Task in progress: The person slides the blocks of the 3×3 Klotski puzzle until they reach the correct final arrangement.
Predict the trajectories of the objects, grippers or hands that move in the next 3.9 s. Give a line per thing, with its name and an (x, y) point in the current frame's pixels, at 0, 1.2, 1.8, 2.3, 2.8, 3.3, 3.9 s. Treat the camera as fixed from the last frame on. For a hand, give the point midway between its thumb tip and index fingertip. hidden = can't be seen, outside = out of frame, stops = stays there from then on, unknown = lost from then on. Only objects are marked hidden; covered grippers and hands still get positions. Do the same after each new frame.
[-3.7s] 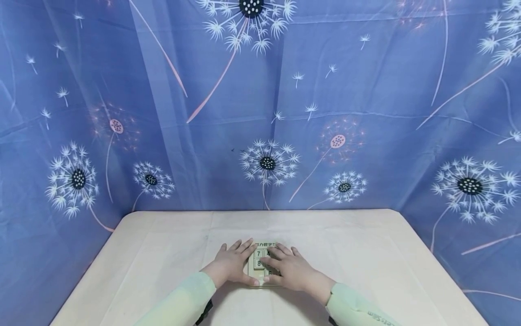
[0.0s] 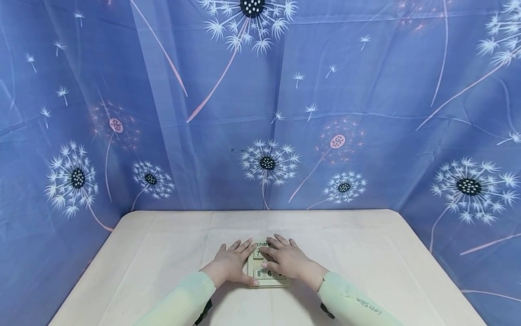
right hand: (264, 258) (265, 266) (266, 268) (266, 269) (269, 266) (275, 262) (273, 262)

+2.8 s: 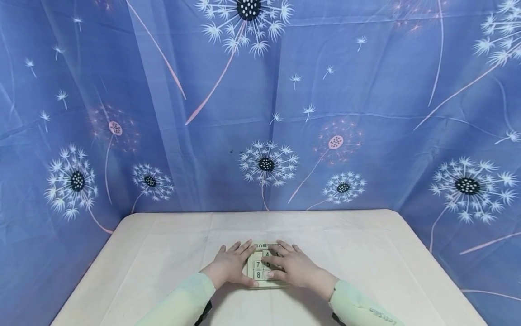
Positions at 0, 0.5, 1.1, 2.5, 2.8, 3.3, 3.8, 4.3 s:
right hand: (268, 267) (274, 263) (273, 263) (265, 264) (265, 263) (274, 258) (282, 259) (283, 260)

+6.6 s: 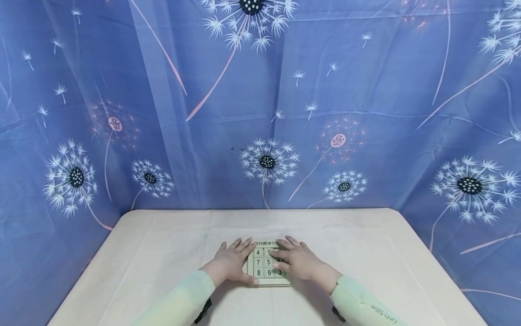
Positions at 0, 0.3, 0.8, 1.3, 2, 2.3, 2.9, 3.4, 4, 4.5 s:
right hand: (275, 260) (273, 260) (275, 262) (284, 270) (284, 274) (284, 270) (283, 266) stops

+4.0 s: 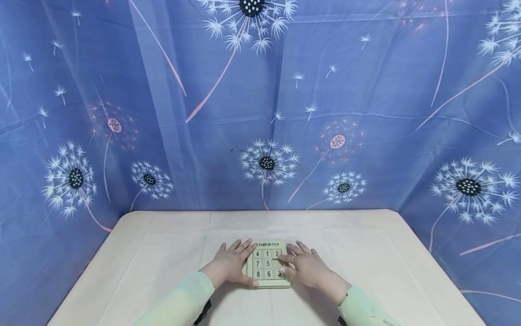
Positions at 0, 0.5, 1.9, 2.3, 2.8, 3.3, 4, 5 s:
right hand: (282, 263) (283, 267) (284, 290) (283, 287) (282, 284) (281, 283) (280, 278) (281, 275)

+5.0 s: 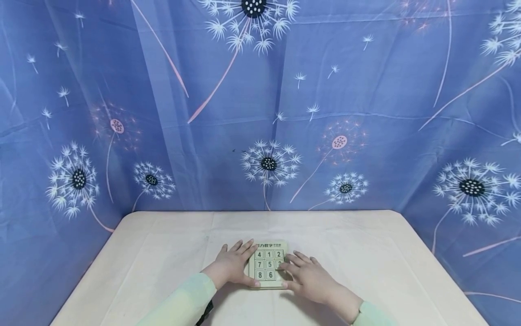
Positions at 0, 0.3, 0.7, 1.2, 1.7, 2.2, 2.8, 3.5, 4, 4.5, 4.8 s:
number 6 puzzle tile: (270, 274) (270, 274) (271, 275) (274, 275) (278, 275) stops
right hand: (282, 276) (278, 282) (277, 288) (280, 288) (284, 287) (288, 287) (287, 284) (269, 286) (270, 288) (273, 288) unknown

